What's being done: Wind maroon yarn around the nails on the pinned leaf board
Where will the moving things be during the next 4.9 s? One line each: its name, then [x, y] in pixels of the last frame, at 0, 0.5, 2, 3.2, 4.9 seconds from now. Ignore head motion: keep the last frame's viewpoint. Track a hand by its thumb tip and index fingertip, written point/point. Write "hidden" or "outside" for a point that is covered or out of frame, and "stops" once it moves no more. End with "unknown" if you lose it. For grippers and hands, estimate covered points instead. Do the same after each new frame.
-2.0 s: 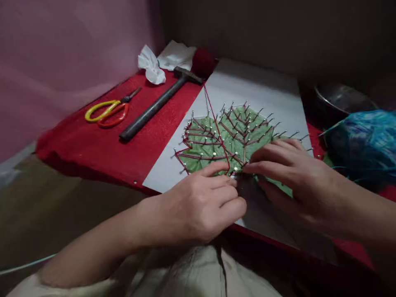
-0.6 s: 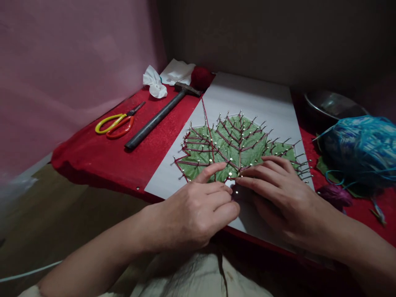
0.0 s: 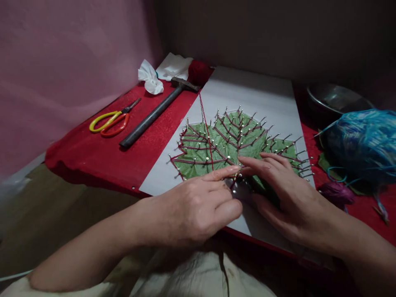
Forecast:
dark red yarn strand: [207, 134] [206, 133] [157, 182] [152, 163] [152, 163]
left hand: [228, 208]/[234, 218] [225, 215]/[236, 216] [150, 183]/[148, 191] [155, 154]/[163, 148] [199, 176]/[211, 170]
right hand: [260, 194]/[240, 162] [231, 225]/[232, 168] [226, 230]/[227, 181] [303, 221]/[319, 188] [276, 239]/[261, 213]

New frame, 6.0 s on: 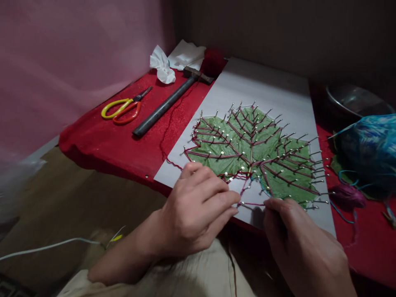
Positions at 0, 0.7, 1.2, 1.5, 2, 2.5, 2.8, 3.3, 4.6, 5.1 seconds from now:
maroon-purple yarn strand: [252, 205] [248, 208] [244, 214] [244, 214] [244, 215] [246, 215] [250, 210] [247, 199] [246, 186] [244, 185]
left hand: [232, 206]/[240, 200] [244, 208]/[239, 207] [239, 204]/[238, 210] [238, 204]/[240, 210] [240, 207]/[244, 208] [238, 203]/[242, 210] [239, 209]/[245, 205] [242, 205]/[241, 211] [241, 205]/[239, 211] [238, 205]/[236, 216]
right hand: [270, 213]/[263, 208] [275, 225]/[263, 217] [280, 241]/[262, 236] [279, 240]/[265, 241] [270, 239]/[268, 242] [278, 235]/[273, 246] [283, 223]/[277, 232] [270, 214]/[268, 221] [277, 189]/[275, 203] [266, 184]/[264, 199]

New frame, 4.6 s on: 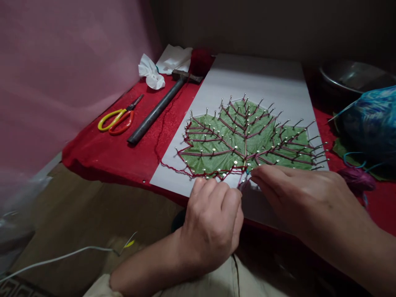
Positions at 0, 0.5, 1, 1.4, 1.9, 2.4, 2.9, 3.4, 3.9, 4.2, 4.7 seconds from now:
maroon-purple yarn strand: [244, 181] [240, 180] [241, 185] [246, 188] [243, 187] [243, 184] [236, 176] [238, 171] [241, 171] [242, 168] [241, 173]
left hand: [236, 200]/[236, 206] [233, 200]/[234, 212] [238, 205]/[240, 204] [226, 200]/[237, 189] [227, 202]/[241, 189] [228, 197]/[234, 196] [226, 198]/[233, 194] [227, 201]/[230, 190] [227, 201]/[231, 186] [229, 201]/[236, 183] [235, 167]/[234, 168]
right hand: [271, 180]/[271, 195] [259, 176]/[258, 192] [260, 206]/[247, 199] [261, 209]/[247, 193] [264, 206]/[249, 203] [260, 190]/[254, 197] [248, 164]/[246, 172] [255, 164]/[250, 173] [250, 156]/[252, 161] [253, 155]/[252, 158] [254, 157]/[250, 158]

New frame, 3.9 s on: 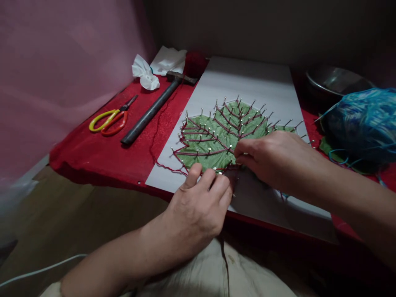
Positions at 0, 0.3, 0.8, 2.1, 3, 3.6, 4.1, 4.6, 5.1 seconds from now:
maroon-purple yarn strand: [236, 169] [237, 166] [236, 171] [239, 163] [239, 162] [239, 161] [239, 157] stops
left hand: [223, 198]/[226, 184] [225, 198]/[231, 181] [230, 165]/[229, 166] [234, 167]/[232, 166] [236, 162]/[234, 164] [234, 166]/[231, 168] [231, 165]/[228, 169] [231, 168]/[231, 172] [235, 164]/[235, 167]
right hand: [245, 155]/[246, 159] [247, 153]/[246, 156] [248, 155]/[244, 157] [249, 152]/[245, 158] [249, 154]/[247, 162] [250, 156]/[247, 162] [247, 154]/[243, 159] [249, 153]/[239, 155] [250, 155]/[244, 160]

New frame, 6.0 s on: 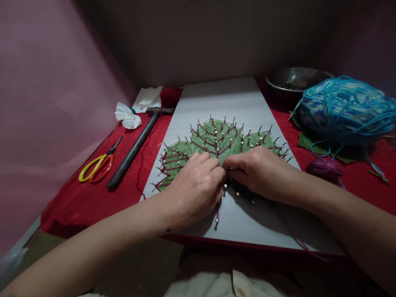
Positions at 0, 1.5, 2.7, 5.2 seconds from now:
maroon-purple yarn strand: [224, 173] [323, 129] [232, 167] [223, 176]
left hand: [221, 180]/[217, 186] [220, 177]/[216, 187] [221, 180]/[217, 185] [213, 206]/[220, 188]
right hand: [232, 170]/[228, 178] outside [245, 170]/[239, 177] unknown

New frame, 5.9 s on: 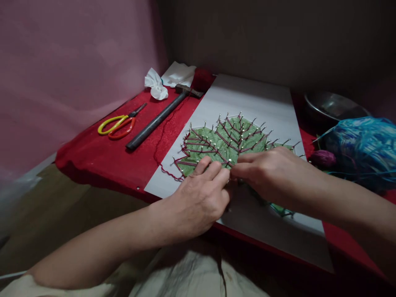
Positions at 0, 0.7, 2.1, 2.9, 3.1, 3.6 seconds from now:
maroon-purple yarn strand: [230, 176] [240, 172] stops
left hand: [221, 196]/[221, 194] [225, 195]/[235, 181] [227, 197]/[235, 181] [220, 200]/[234, 185] [212, 208]/[228, 204] [206, 213]/[223, 207]
right hand: [245, 173]/[241, 184] [248, 169]/[247, 174] [247, 168]/[240, 173] [246, 167]/[247, 175] stops

